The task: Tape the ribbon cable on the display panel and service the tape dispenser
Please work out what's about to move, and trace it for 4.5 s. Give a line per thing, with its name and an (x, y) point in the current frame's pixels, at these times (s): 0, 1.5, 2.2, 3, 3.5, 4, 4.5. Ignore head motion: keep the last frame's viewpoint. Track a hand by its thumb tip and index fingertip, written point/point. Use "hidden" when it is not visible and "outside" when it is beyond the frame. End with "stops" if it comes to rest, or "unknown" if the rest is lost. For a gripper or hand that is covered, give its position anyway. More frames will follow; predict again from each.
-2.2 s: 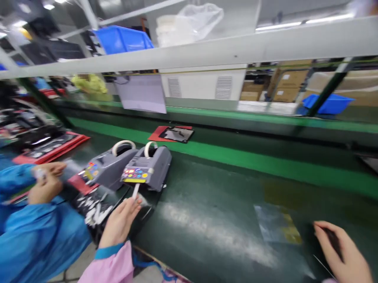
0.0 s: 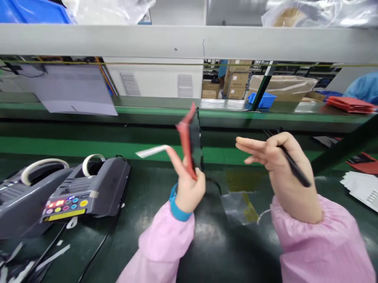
display panel on red bubble wrap: (191, 141) (197, 191) stops
black tweezers: (291, 163) (283, 227) (230, 217) (225, 218) (226, 220) (227, 219) (213, 193)
white tape strip: (152, 151) (246, 198) (203, 211) (209, 225) (208, 225) (214, 236) (203, 198)
left hand: (197, 168)/(169, 145) (232, 225)/(238, 196) (189, 226)/(201, 207) (188, 228)/(201, 216) (188, 228)/(201, 216) (188, 230)/(204, 223) (188, 228)/(198, 207)
right hand: (271, 148)/(268, 154) (262, 217)/(273, 230) (215, 213)/(223, 223) (209, 219)/(214, 222) (209, 219)/(215, 223) (211, 217)/(216, 221) (196, 200)/(208, 196)

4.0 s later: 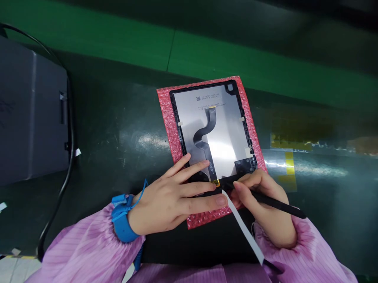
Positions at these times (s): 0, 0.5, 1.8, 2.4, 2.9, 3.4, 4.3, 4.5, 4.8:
gray electric tape dispenser: (31, 112) (31, 112) (31, 112) (31, 112) (31, 112) (31, 112) outside outside outside
display panel on red bubble wrap: (212, 138) (212, 138) (212, 138) (230, 54) (206, 45) stops
black tweezers: (269, 201) (295, 187) (220, 113) hidden hidden hidden hidden hidden hidden
white tape strip: (243, 227) (240, 174) hidden hidden hidden hidden hidden hidden hidden
left hand: (193, 198)/(225, 201) (197, 211)/(223, 187) (192, 173)/(201, 159) (183, 168)/(189, 147) (157, 205)/(167, 188) outside unknown
right hand: (233, 186)/(243, 194) (230, 186)/(261, 178) (202, 108)/(229, 102) (262, 8)/(296, 15) unknown

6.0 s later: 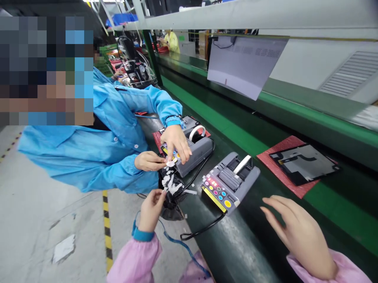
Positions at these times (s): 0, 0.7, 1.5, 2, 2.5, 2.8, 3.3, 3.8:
left hand: (170, 191)/(165, 195) (170, 180)/(164, 184) (201, 193)/(208, 192) (229, 171)/(242, 174) (222, 168)/(238, 171) (231, 173)/(241, 176) (227, 148)/(232, 145) (207, 185)/(220, 182)
right hand: (264, 212)/(263, 204) (244, 177)/(247, 177) (244, 183)/(243, 187) (267, 196)/(256, 192) (245, 181)/(242, 185) (248, 182)/(243, 187) (264, 180)/(259, 182) (247, 190)/(241, 186)

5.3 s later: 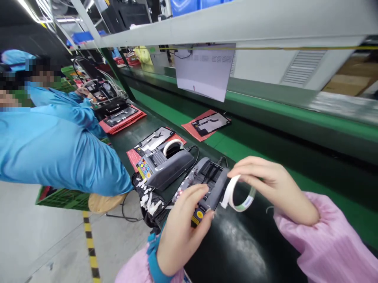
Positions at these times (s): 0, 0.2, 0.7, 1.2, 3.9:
white tape roll: (242, 193) (245, 220) (189, 282) (271, 282) hidden
left hand: (205, 210)/(207, 191) (217, 236)/(217, 209) outside/(195, 267) (189, 266)/(213, 243) outside
right hand: (237, 174)/(227, 179) (238, 194)/(228, 194) (197, 266)/(189, 256) (286, 265)/(256, 243) outside

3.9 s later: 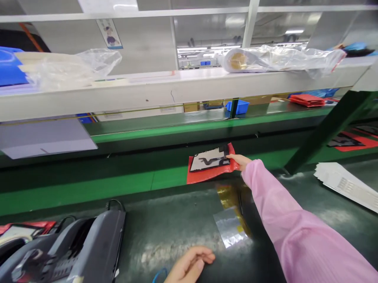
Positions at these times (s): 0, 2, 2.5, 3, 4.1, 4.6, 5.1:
gray electric tape dispenser: (89, 252) (89, 252) (89, 252) (101, 275) (90, 230) outside outside
left hand: (203, 259)/(212, 254) outside outside outside unknown

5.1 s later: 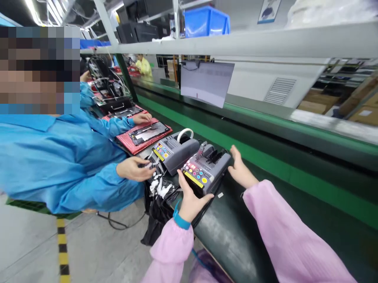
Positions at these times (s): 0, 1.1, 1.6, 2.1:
gray electric tape dispenser: (205, 169) (210, 160) (218, 156) (218, 156)
left hand: (212, 194)/(176, 171) (210, 182)/(175, 169) unknown
right hand: (229, 169)/(232, 148) (245, 181)/(235, 165) outside (333, 33)/(334, 22)

